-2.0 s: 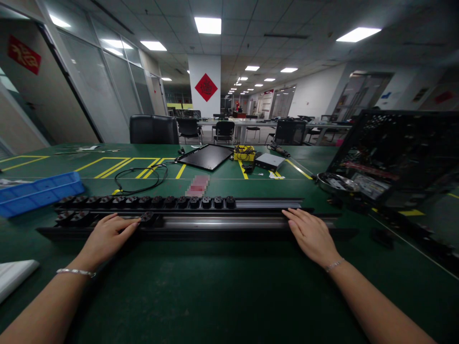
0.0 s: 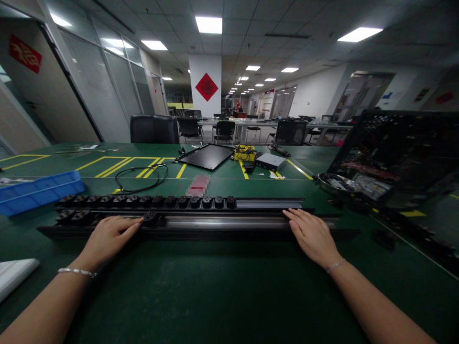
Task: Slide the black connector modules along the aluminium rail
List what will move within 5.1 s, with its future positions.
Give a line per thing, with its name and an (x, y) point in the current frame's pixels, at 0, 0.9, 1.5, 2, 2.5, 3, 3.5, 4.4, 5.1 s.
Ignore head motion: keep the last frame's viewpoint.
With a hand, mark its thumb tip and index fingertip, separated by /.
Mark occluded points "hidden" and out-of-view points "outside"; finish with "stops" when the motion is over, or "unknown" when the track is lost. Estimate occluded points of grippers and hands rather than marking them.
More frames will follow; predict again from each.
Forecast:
black connector module: (152, 219) (152, 219) (154, 219) (156, 219) (157, 219) (158, 220) (159, 220) (161, 219) (164, 219)
left hand: (140, 226)/(143, 221) (141, 226)/(141, 226) (140, 224)/(143, 223) (144, 224)/(148, 224) (144, 225)/(148, 223) (145, 224)/(149, 223) (146, 224)/(150, 221) (144, 227)/(151, 221) (153, 229)/(156, 220)

